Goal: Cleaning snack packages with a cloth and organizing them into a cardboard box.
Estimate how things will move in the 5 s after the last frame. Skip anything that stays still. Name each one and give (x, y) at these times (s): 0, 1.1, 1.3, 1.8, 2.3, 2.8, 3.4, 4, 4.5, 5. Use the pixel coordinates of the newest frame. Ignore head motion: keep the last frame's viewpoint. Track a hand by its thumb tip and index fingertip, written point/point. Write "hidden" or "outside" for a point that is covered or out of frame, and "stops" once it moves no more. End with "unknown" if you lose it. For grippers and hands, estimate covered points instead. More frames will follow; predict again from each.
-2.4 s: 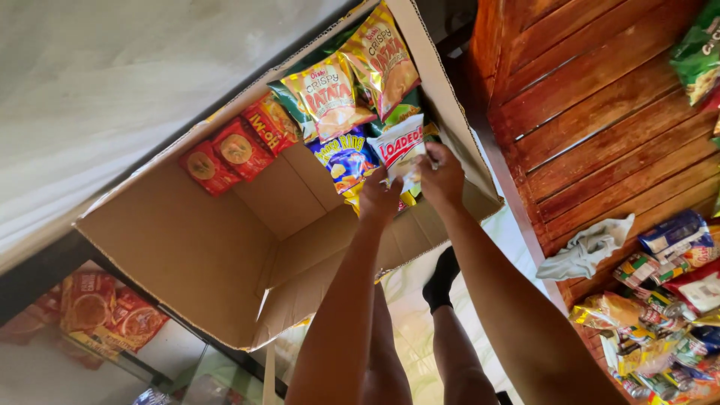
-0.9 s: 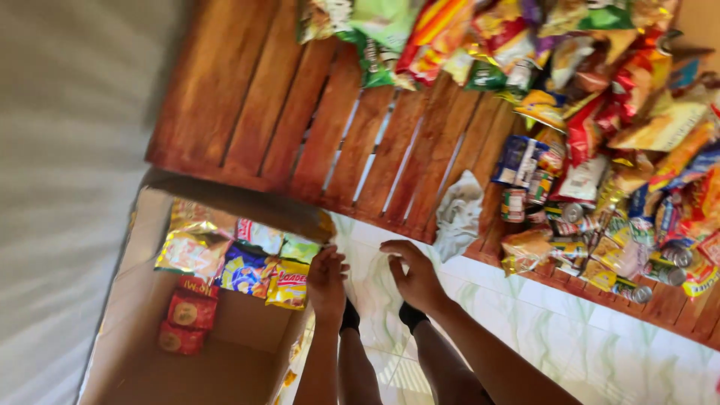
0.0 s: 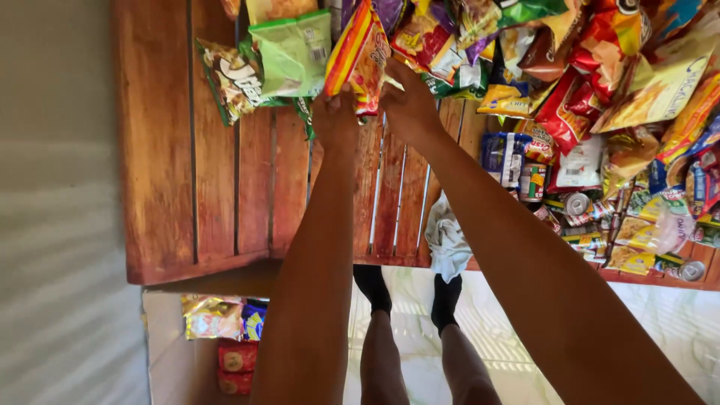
orange striped Oishi prawn crackers packet: (358, 56) (437, 283) (440, 292) (448, 335) (413, 310) (432, 332) outside outside outside outside
pale gray cleaning cloth: (448, 237) (448, 237) (448, 237) (448, 237) (450, 240) (432, 272) (468, 333) outside outside outside
left hand: (344, 85)/(338, 82) (395, 284)/(402, 272) (389, 293)/(405, 285) (431, 330)/(430, 305) (407, 303)/(396, 282) (406, 312)/(416, 300) outside/(487, 366) outside outside outside
right hand: (385, 94)/(391, 58) (463, 253)/(456, 269) (465, 262)/(457, 276) (432, 300)/(439, 300) (451, 258)/(448, 238) (431, 277)/(428, 266) (467, 370)/(466, 332) outside outside outside

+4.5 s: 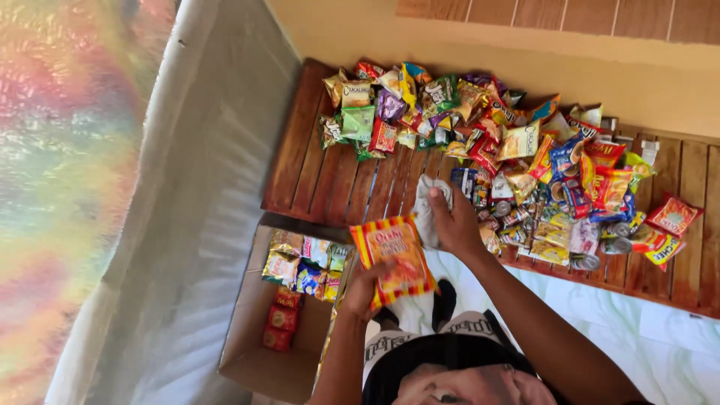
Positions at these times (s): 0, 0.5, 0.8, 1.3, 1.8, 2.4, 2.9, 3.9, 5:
orange striped Oishi prawn crackers packet: (393, 260) (373, 242) (363, 239) (379, 255) (372, 237) (386, 276) (383, 282) (340, 265) (337, 263)
pale gray cleaning cloth: (430, 209) (398, 280) (425, 277) (408, 231) (401, 258) (346, 240) (322, 279) (328, 316) (350, 267)
left hand: (391, 266)/(394, 243) (356, 231)/(383, 225) (338, 237)/(361, 221) (352, 250)/(366, 232) (355, 257)/(343, 235) (388, 284)/(385, 256) (385, 291)/(378, 257) (306, 260)/(339, 241) (315, 263)/(321, 244)
right hand: (431, 195)/(431, 193) (399, 288)/(382, 283) (428, 277)/(419, 252) (396, 240)/(399, 210) (388, 265)/(403, 223) (366, 231)/(359, 209) (360, 267)/(328, 249) (390, 299)/(351, 302) (357, 238)/(352, 235)

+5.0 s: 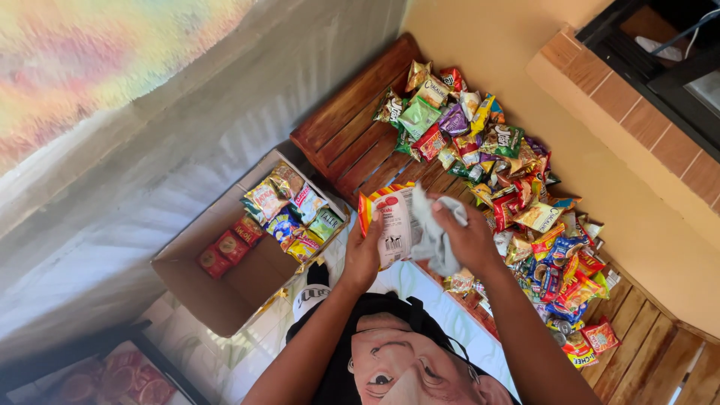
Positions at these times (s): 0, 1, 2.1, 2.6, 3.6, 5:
orange striped Oishi prawn crackers packet: (393, 225) (394, 227) (389, 221) (386, 220) (410, 244) (410, 239)
pale gray cleaning cloth: (436, 230) (418, 214) (421, 235) (404, 237) (412, 205) (420, 214)
left hand: (377, 214)/(384, 201) (390, 224)/(397, 211) (374, 211)/(380, 196) (367, 211)/(384, 199) (418, 248)/(412, 219) (395, 223)/(402, 211)
right hand: (432, 213)/(420, 208) (402, 220)/(412, 198) (409, 230)/(411, 215) (396, 249)/(397, 226) (424, 223)/(401, 201) (419, 224)/(406, 204)

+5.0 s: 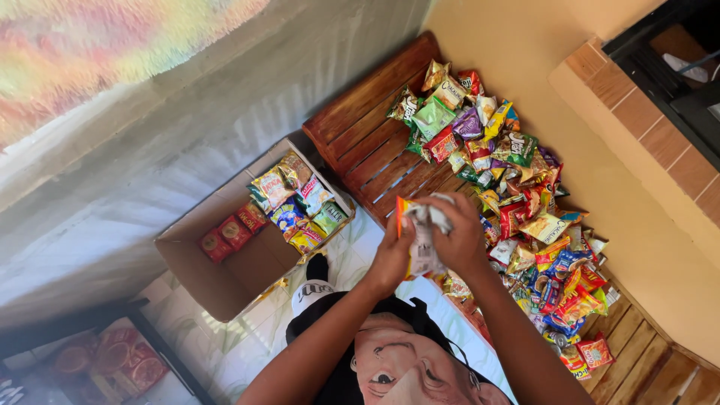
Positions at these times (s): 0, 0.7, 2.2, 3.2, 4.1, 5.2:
orange striped Oishi prawn crackers packet: (421, 237) (419, 256) (421, 231) (432, 241) (393, 236) (333, 217)
pale gray cleaning cloth: (434, 214) (433, 217) (444, 239) (434, 217) stops
left hand: (407, 220)/(414, 208) (405, 233)/(417, 223) (425, 235)/(423, 221) (413, 240)/(409, 240) (363, 228)/(370, 234) (326, 211)/(317, 208)
right hand: (432, 224)/(422, 202) (434, 215)/(439, 208) (444, 216)/(451, 217) (459, 226)/(459, 230) (412, 212)/(409, 222) (336, 203)/(341, 201)

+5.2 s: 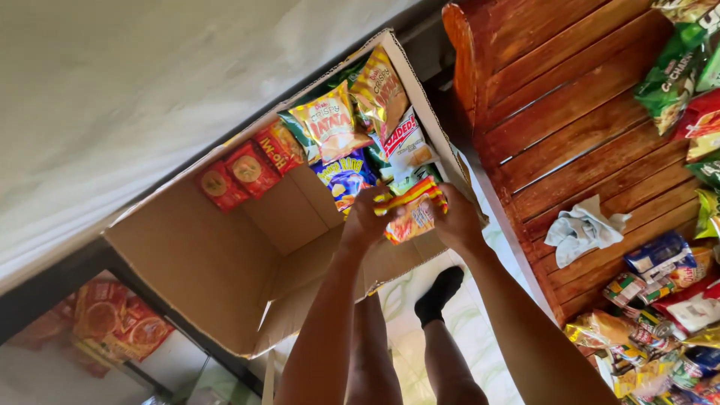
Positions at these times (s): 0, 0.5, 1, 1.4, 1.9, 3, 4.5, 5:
orange striped Oishi prawn crackers packet: (409, 210) (414, 188) (423, 195) (464, 208) stops
pale gray cleaning cloth: (583, 231) (583, 231) (583, 231) (583, 231) (583, 231) (583, 231) (596, 226) (577, 297)
blue instant noodle packet: (658, 255) (658, 255) (658, 255) (658, 255) (658, 255) (689, 276) (544, 259) (541, 258)
left hand: (403, 210)/(384, 189) (401, 200)/(381, 183) (386, 211)/(376, 196) (408, 236)/(407, 231) (572, 316)/(571, 309) (672, 292)/(696, 285) (544, 267)/(541, 252) (542, 277)/(540, 265)
right hand: (425, 199)/(434, 189) (414, 206)/(424, 178) (421, 211)/(419, 195) (469, 255)/(465, 248) (569, 344)/(569, 334) (717, 289)/(692, 268) (608, 238)/(634, 226) (607, 327)/(620, 303)

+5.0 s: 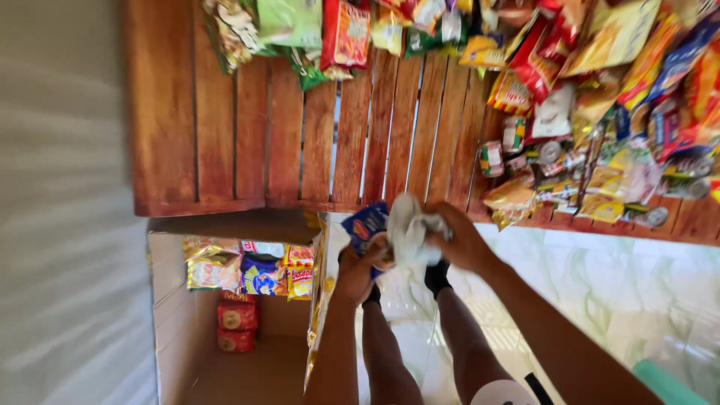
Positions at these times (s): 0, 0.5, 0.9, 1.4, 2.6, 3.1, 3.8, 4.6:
pale gray cleaning cloth: (412, 232) (450, 348) outside outside outside outside outside outside
blue instant noodle packet: (369, 233) (404, 283) outside outside outside outside outside outside
left hand: (380, 245)/(379, 233) (407, 300)/(408, 272) outside/(511, 391) outside outside outside outside outside
right hand: (434, 240)/(426, 213) (467, 392)/(458, 345) outside outside outside outside outside outside

